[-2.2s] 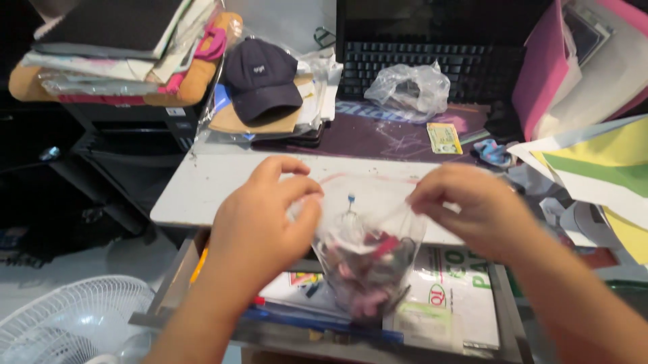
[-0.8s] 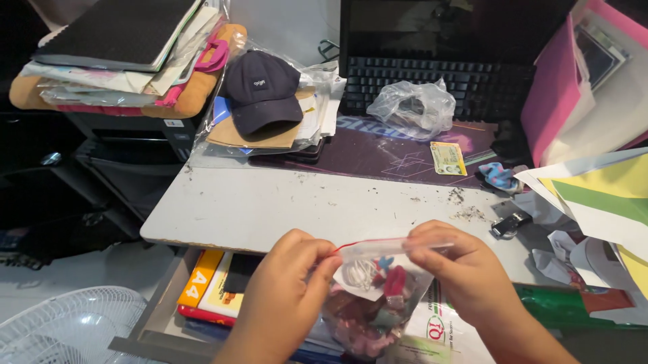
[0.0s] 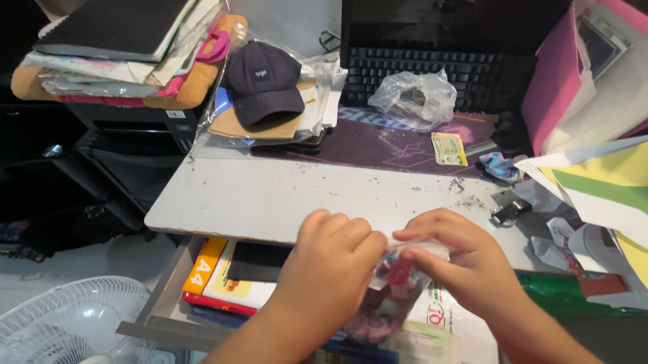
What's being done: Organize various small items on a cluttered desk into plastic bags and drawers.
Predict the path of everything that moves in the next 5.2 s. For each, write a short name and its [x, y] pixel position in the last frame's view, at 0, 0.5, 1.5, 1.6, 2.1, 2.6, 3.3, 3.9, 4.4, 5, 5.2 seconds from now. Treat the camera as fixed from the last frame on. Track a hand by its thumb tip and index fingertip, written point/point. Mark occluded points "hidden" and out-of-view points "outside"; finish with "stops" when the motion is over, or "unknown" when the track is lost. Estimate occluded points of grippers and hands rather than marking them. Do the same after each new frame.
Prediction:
clear zip bag of small accessories: [390, 293] [411, 293] [377, 306] [389, 303] [417, 306] [428, 301] [429, 285] stops
small yellow card: [449, 149] [449, 149] [449, 149] [449, 149] [449, 149] [449, 149] [449, 149] [438, 163] hidden hidden hidden
left hand: [374, 260]/[378, 250] [396, 284]/[412, 263] [341, 286]/[337, 281] [347, 283]/[341, 275] [402, 342]/[416, 292] [395, 297]/[392, 270] [383, 313]/[368, 287] [360, 290]/[362, 268] [382, 309]/[386, 282] [514, 311]/[525, 259] [489, 290]/[492, 244]
right hand: [411, 251]/[405, 237] [457, 324]/[424, 224] [430, 358]/[397, 320] [434, 348]/[404, 313] [453, 361]/[430, 312] [460, 347]/[439, 316] [448, 206]/[459, 198] [430, 163]/[444, 144] outside/[402, 324] outside outside

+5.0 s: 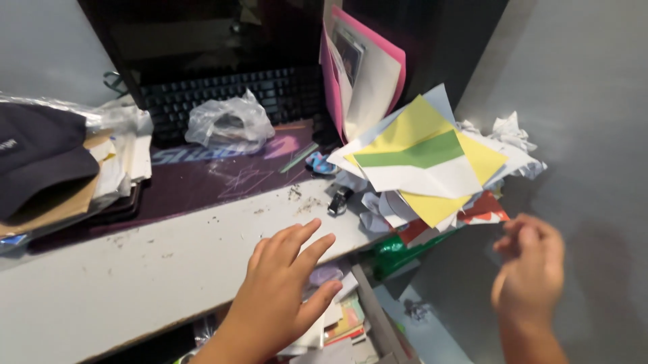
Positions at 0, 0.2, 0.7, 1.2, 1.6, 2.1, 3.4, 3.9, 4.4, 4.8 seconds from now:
pile of white, yellow and green scrap paper: [420, 162] [420, 162] [420, 162] [420, 162] [420, 162] [438, 155] [455, 155] [461, 161] [462, 160] [450, 161]
left hand: [336, 289]/[327, 239] [321, 278]/[310, 235] [242, 347]/[229, 301] [345, 306]/[335, 231] [430, 228]/[423, 153] [428, 213]/[425, 160] [434, 218]/[433, 182] [450, 229]/[436, 213] [403, 269]/[441, 216] [428, 210]/[480, 181]
right hand: [523, 230]/[520, 220] [460, 260]/[449, 257] [364, 282]/[357, 269] [564, 208]/[587, 202] [580, 195]/[557, 199] [507, 153]/[496, 155] [436, 178]/[441, 172] [451, 185]/[461, 184] [460, 179]/[469, 175] [450, 195]/[449, 186]

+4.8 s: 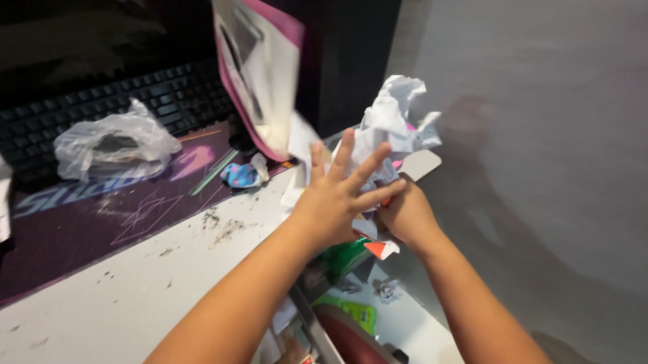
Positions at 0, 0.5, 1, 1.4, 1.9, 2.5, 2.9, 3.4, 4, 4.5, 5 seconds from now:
pile of white, yellow and green scrap paper: [375, 162] [366, 178] [364, 180] [361, 180] [356, 175] [351, 183] [355, 179] [352, 177] [362, 191] [449, 271] [426, 344]
crumpled silver-white ball: [396, 110] [396, 110] [391, 111] [401, 128] [402, 139] [402, 139] [386, 136] hidden hidden hidden hidden
crumpled bright pink paper: [397, 141] [397, 141] [397, 141] [397, 141] [397, 141] [397, 141] [397, 141] [359, 219] [375, 253] [438, 315] outside
left hand: [358, 223]/[404, 186] [367, 217]/[377, 173] [363, 213]/[368, 175] [364, 211]/[364, 172] [355, 203]/[358, 170] [349, 211]/[353, 173] [351, 212]/[351, 177] [353, 213]/[352, 170] [336, 221]/[341, 153] [367, 289]/[386, 241] [325, 297]/[325, 253]
right hand: [381, 199]/[380, 187] [397, 201]/[380, 183] [385, 118]/[392, 106] [401, 145]/[398, 144] [359, 247]/[352, 220] [326, 341]/[313, 305] [384, 118]/[387, 118] [381, 175]/[366, 136] [375, 217]/[382, 162] [451, 295]/[455, 283] [433, 306]/[447, 288]

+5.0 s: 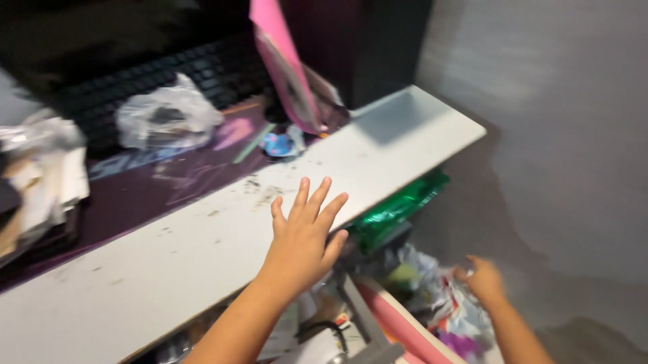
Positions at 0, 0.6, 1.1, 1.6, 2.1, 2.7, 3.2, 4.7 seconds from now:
crumpled translucent plastic bag: [168, 116] [168, 116] [155, 118] [135, 174] [158, 214] [146, 280] [57, 360] outside
gray desk drawer: [294, 334] [294, 334] [294, 334] [294, 334] [294, 334] [294, 334] [294, 334] outside
left hand: [343, 236]/[343, 197] [210, 264]/[193, 225] [144, 251]/[125, 219] [112, 194]/[107, 187] [152, 261]/[137, 222] [116, 305]/[67, 247] outside outside
right hand: [454, 269]/[470, 252] [249, 150]/[243, 117] [171, 93]/[193, 85] [161, 171]/[155, 157] [136, 252]/[127, 229] [138, 280]/[109, 272] [116, 279]/[108, 268] outside

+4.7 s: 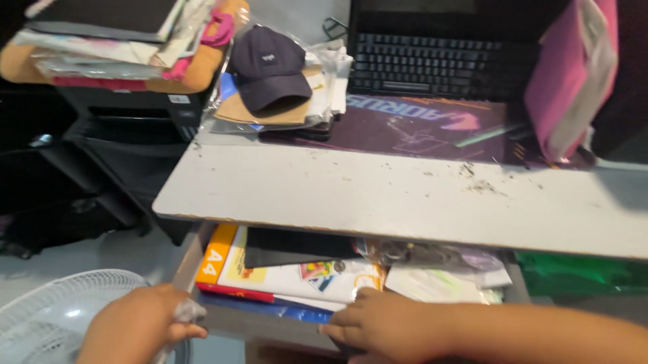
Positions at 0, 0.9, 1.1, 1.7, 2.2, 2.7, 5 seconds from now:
crumpled translucent plastic bag: [185, 315] [230, 336] [229, 363] outside outside outside hidden
gray desk drawer: [349, 283] [349, 296] [349, 303] [361, 315] [369, 333] [374, 354] [352, 266]
left hand: [204, 338]/[193, 315] [245, 324]/[224, 320] [256, 320]/[242, 321] [258, 329]/[252, 321] [257, 328]/[251, 323] outside [250, 272]/[227, 246]
right hand: [353, 352]/[328, 333] [492, 362]/[479, 332] outside/[489, 336] outside/[498, 343] outside/[496, 342] [392, 363]/[376, 317] [471, 274]/[488, 263]

